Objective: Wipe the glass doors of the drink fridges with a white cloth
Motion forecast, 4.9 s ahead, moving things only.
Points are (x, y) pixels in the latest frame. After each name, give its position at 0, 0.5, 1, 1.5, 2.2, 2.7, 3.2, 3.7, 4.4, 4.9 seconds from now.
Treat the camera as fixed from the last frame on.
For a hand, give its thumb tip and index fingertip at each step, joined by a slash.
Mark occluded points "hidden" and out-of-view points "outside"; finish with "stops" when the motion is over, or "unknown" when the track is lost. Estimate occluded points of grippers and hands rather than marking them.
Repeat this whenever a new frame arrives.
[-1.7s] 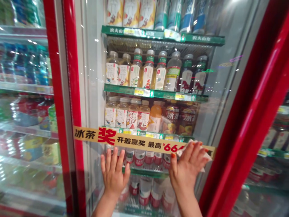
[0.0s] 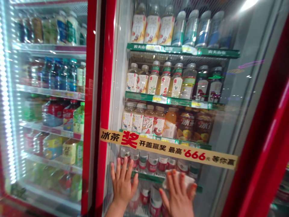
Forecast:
white cloth: (182, 183) (184, 177) (184, 188) (184, 210) (207, 206) (204, 210) (197, 197) (191, 184) (225, 169) (222, 167)
left hand: (135, 171)/(132, 160) (134, 170)/(132, 161) (134, 171)/(132, 161) (134, 170)/(132, 161) (149, 192)/(154, 184) (153, 193)/(154, 184) (153, 194)/(154, 184) (131, 175)/(130, 164) (140, 158)/(138, 148) (133, 165)/(129, 156)
right hand: (162, 182)/(168, 168) (167, 176)/(177, 162) (165, 190)/(169, 175) (166, 212)/(170, 198) (194, 196)/(197, 182) (188, 208)/(193, 192) unknown

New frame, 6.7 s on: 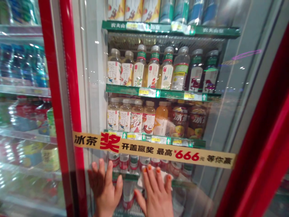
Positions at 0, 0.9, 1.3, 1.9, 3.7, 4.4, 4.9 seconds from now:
white cloth: (154, 179) (150, 168) (213, 160) (151, 164) (113, 162) (106, 208) (116, 161)
left hand: (118, 173)/(111, 164) (118, 174)/(110, 166) (119, 174)/(110, 166) (117, 175)/(110, 166) (116, 169)/(106, 157) (113, 200)/(93, 198) (136, 165)/(128, 152)
right hand: (141, 185)/(148, 168) (140, 176)/(152, 159) (190, 164)/(214, 155) (141, 169)/(152, 152) (189, 177)/(197, 164) (187, 176)/(196, 163) (187, 175)/(196, 163)

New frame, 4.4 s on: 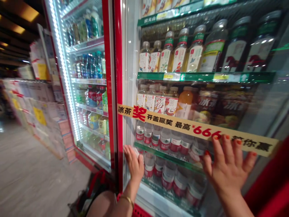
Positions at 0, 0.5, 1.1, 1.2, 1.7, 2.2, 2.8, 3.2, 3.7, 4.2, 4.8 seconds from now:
white cloth: (135, 154) (143, 126) (141, 115) (152, 120) (161, 180) (186, 193) outside (150, 158) (147, 163) (152, 181) (164, 197)
left hand: (140, 153)/(128, 145) (157, 134)/(152, 121) (159, 123)/(152, 107) (172, 132)/(167, 113) (168, 197)/(179, 194) (169, 197)/(168, 188) (133, 158)/(134, 145) (136, 140)/(136, 131) (138, 142)/(136, 132) (141, 146)/(136, 135) (141, 151)/(138, 143)
right hand: (204, 152)/(216, 139) (205, 151)/(216, 138) (204, 163)/(206, 151) (204, 164)/(206, 151) (204, 163)/(207, 150) (196, 185)/(196, 166) outside/(257, 212) (145, 166)/(153, 154) (143, 166)/(150, 156) (155, 188)/(160, 180) (159, 196)/(155, 183)

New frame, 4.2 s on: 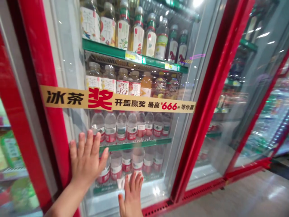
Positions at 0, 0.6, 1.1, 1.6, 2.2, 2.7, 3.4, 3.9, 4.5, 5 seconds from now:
white cloth: (130, 180) (144, 184) (130, 215) (117, 208) (109, 200) (125, 189) (125, 204) (131, 199) (140, 191) (138, 185)
left hand: (109, 148)/(100, 134) (108, 155)/(105, 145) (93, 190)/(93, 183) (100, 202)/(92, 194) (102, 200)/(99, 190) (100, 204)/(105, 197) (122, 204)/(123, 192) unknown
right hand: (134, 184)/(138, 171) (139, 188)/(133, 180) (128, 208)/(112, 213) (118, 204)/(103, 206) (113, 202)/(106, 190) (130, 197)/(125, 187) (154, 183)/(155, 176) (156, 180)/(159, 172) (153, 176)/(158, 167) (158, 177)/(165, 170)

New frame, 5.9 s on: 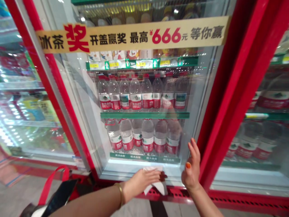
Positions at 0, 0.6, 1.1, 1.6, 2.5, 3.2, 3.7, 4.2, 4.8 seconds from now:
white cloth: (154, 181) (143, 168) (108, 161) (111, 148) (113, 148) (147, 140) (173, 135) (174, 133) (140, 154)
left hand: (158, 175)/(171, 178) (137, 158)/(140, 147) (113, 159)/(108, 149) (118, 156)/(110, 143) (119, 151)/(111, 139) (147, 148)/(149, 136) (169, 147)/(178, 133) (164, 138)/(177, 128) (138, 154)/(141, 143)
right hand: (187, 163)/(188, 145) (186, 158)/(187, 144) (161, 157)/(160, 147) (160, 157)/(161, 147) (156, 157)/(157, 148) (169, 160)/(172, 151) (177, 168)/(189, 153) (168, 154)/(177, 145) (164, 152)/(173, 143)

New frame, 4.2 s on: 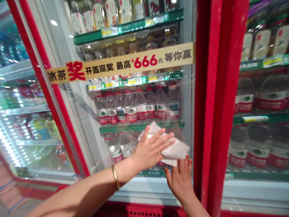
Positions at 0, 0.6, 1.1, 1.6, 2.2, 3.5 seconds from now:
white cloth: (168, 145) (136, 169) (122, 173) (121, 176) (115, 156) (107, 148)
left hand: (159, 150)/(169, 139) (135, 168)/(136, 157) (127, 175)/(123, 159) (125, 179)/(120, 164) (119, 168)/(115, 155) (116, 152)/(103, 140)
right hand: (167, 167)/(173, 157) (162, 165)/(168, 155) (162, 168)/(162, 158) (142, 177)/(140, 166) (130, 171)/(129, 159) (147, 166)/(145, 155)

